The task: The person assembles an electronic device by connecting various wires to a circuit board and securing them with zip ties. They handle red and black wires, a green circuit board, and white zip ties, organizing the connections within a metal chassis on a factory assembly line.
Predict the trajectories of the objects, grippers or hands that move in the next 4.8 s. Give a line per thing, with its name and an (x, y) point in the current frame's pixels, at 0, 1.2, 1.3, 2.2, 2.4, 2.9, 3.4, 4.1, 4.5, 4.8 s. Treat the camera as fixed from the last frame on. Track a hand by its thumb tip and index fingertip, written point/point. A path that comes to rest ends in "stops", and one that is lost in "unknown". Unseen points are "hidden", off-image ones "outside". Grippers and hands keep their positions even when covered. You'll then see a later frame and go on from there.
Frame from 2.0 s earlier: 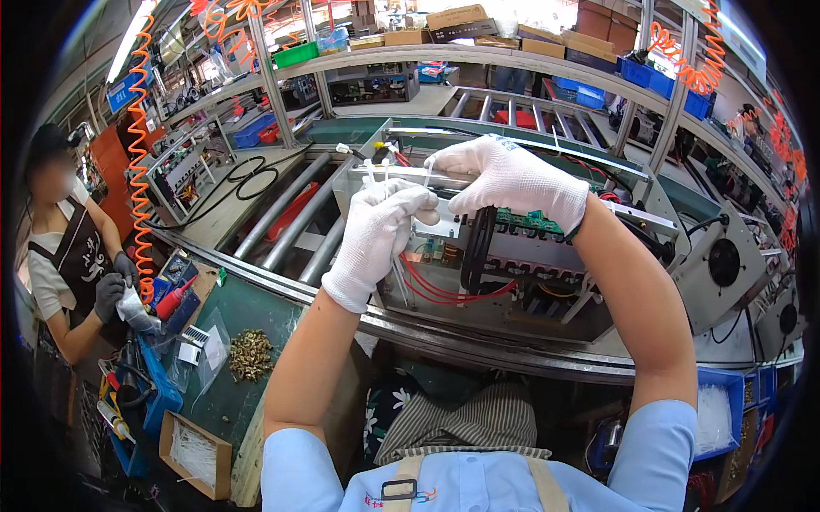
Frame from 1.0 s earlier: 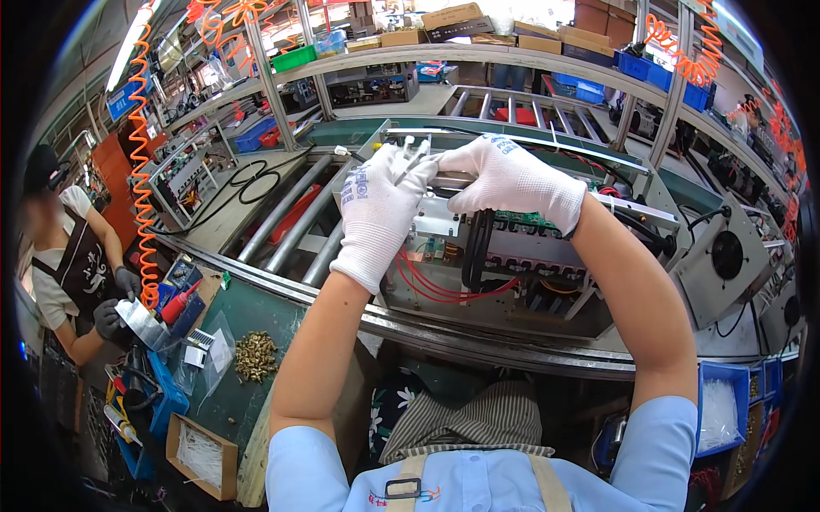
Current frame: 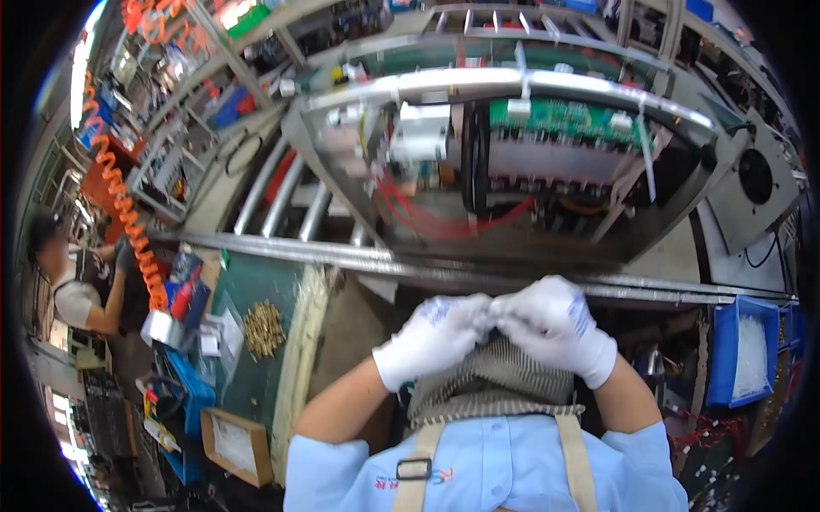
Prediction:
bunch of white zip ties: (468, 320) (395, 201) (397, 196) (420, 188) (432, 193) (472, 137) (447, 124) (462, 128) (448, 127) (438, 157)
white zip tie: (497, 314) (570, 125) (564, 142) (504, 117) (499, 117) (518, 136) (484, 132) (488, 132) (477, 147) (464, 137)
left hand: (479, 326)/(490, 314) (402, 110)/(434, 107) (402, 110)/(432, 105) (418, 115)/(432, 119) (423, 122)/(424, 125) (500, 136)/(496, 133) (461, 140)/(459, 132) (468, 146)/(461, 141) (465, 138)/(435, 130) (468, 147)/(432, 145)
right hand: (505, 323)/(500, 314) (593, 151)/(579, 128) (606, 177)/(594, 152) (515, 130)/(511, 129) (507, 133)/(506, 124) (512, 144)/(501, 131) (509, 138)/(501, 130) (493, 146)/(490, 135) (488, 174)/(485, 157) (496, 152)/(485, 140)

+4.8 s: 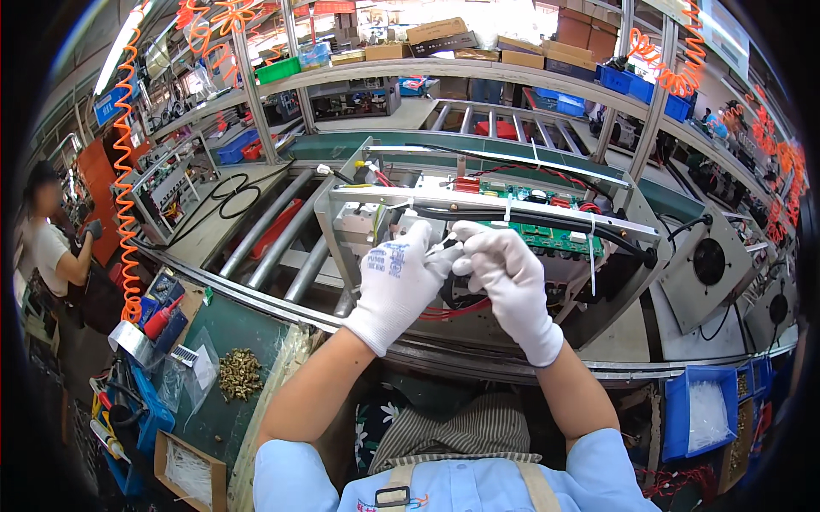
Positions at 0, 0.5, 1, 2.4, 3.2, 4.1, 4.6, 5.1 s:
bunch of white zip ties: (429, 256) (433, 286) (344, 162) (332, 310) (394, 360) (412, 305) (374, 302) (425, 279)
white zip tie: (454, 243) (457, 248) (464, 258) stops
white zip tie: hidden hidden hidden hidden (453, 352) (443, 296) hidden hidden
bundle of red wires: (448, 312) (448, 312) (448, 312) (448, 312) (448, 312) (421, 277) (435, 281) (453, 276)
left hand: (454, 251)/(426, 245) (456, 276)/(447, 277) (378, 176)/(381, 169) (347, 293)/(354, 290) (415, 352)/(422, 334) (428, 304)/(436, 302) (388, 293)/(391, 287) (438, 280)/(437, 281)
right hand: (477, 258)/(470, 249) (472, 258)/(464, 259) (576, 195)/(574, 192) (583, 224)/(589, 195) (491, 362)/(483, 351) (425, 307)/(440, 294) (427, 297)/(430, 278) (484, 279)/(476, 287)

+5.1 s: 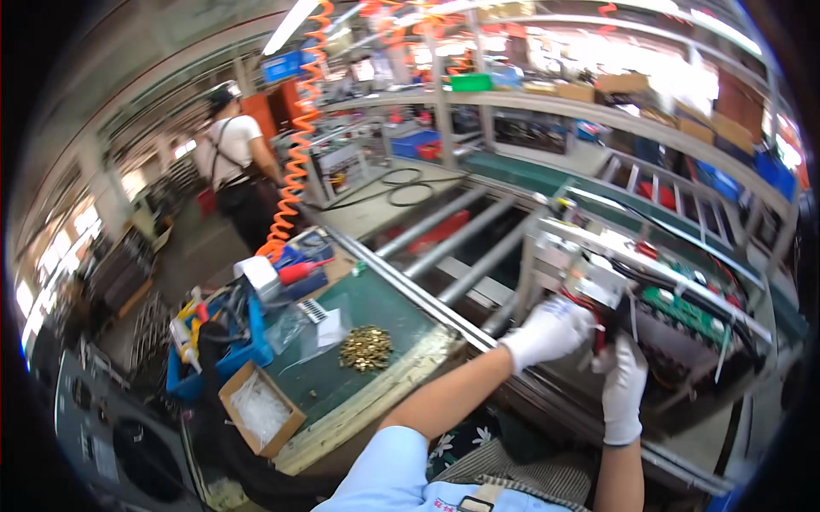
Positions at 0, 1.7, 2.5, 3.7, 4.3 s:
bunch of white zip ties: (570, 323) (561, 325) (560, 321) (579, 344) hidden
white zip tie: hidden (583, 339) (588, 333) (593, 337) (538, 326)
bundle of red wires: (598, 326) (586, 331) (587, 328) (573, 311) (571, 333)
left hand: (582, 327)/(580, 327) (581, 337)/(580, 339) (583, 334)/(576, 325) (581, 347)/(590, 339) (486, 275)/(469, 243)
right hand: (621, 336)/(611, 342) (608, 338)/(606, 332) (589, 354)/(589, 349) (572, 346)/(584, 343) (593, 402)/(605, 383)

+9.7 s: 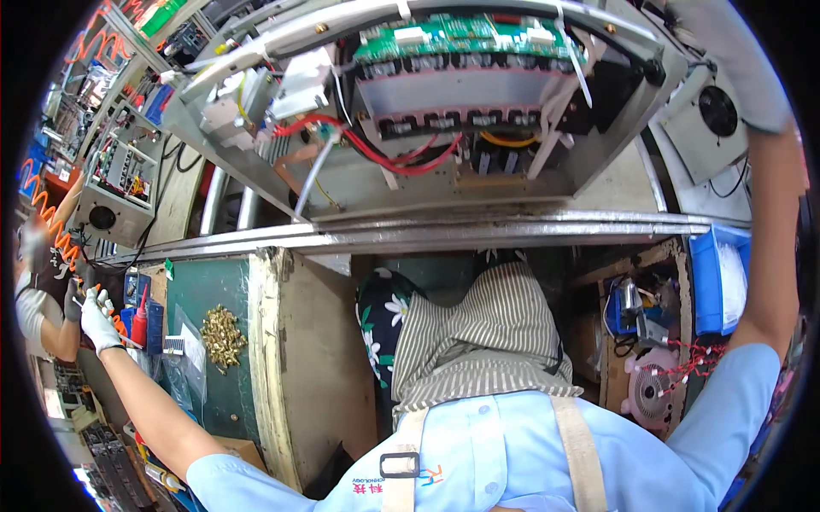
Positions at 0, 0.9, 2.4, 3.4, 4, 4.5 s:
bunch of white zip ties: hidden (279, 68) (283, 195) (455, 332) (402, 264) (389, 214)
white zip tie: hidden hidden hidden hidden (454, 235) (389, 173)
left hand: (89, 299)/(95, 296) (348, 47)/(314, 54) (377, 144)/(326, 150) (482, 331)/(495, 311) (416, 248)/(417, 221) (361, 166)/(372, 174)
right hand: outside outside (487, 62)/(493, 47) (477, 313)/(468, 307) (496, 218)/(473, 228) (433, 171)/(407, 147)

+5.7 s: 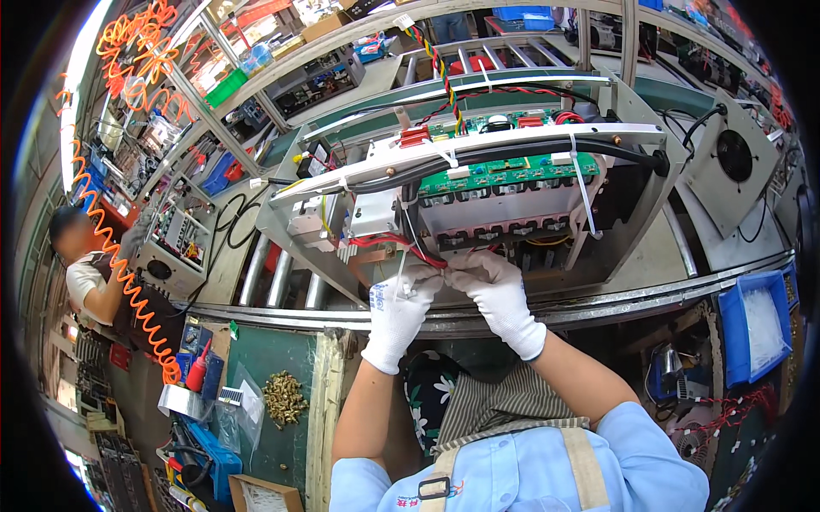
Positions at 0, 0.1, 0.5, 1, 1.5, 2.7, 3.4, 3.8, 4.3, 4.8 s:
metal chassis with green circuit board: (464, 207) (464, 207) (464, 207) (464, 207) (464, 207) (451, 223) (446, 129) (438, 192) (440, 194) (469, 185)
bunch of white zip ties: (413, 289) (415, 287) (408, 296) (421, 292) hidden hidden (339, 251) (325, 255) (306, 260) (287, 265)
white zip tie: (442, 273) (444, 273) (439, 282) (448, 274) (441, 275) (395, 274) stops
bundle of red wires: (432, 261) (433, 261) (435, 261) (429, 259) (436, 261) (410, 242) stops
left hand: (433, 288)/(431, 279) (435, 285)/(433, 279) (429, 279)/(420, 270) (434, 287)/(440, 277) (422, 287)/(426, 280) (355, 307)/(340, 289) (352, 198)/(349, 208) (352, 274)/(345, 269) (320, 263)/(310, 259) (308, 273)/(296, 262)
right hand: (454, 277)/(451, 264) (452, 280)/(449, 266) (453, 300)/(448, 291) (451, 275)/(451, 257) (473, 274)/(472, 253) (646, 206)/(647, 205) (607, 98)/(612, 109) (630, 172)/(643, 159) (626, 217)/(647, 181) (593, 224)/(621, 196)

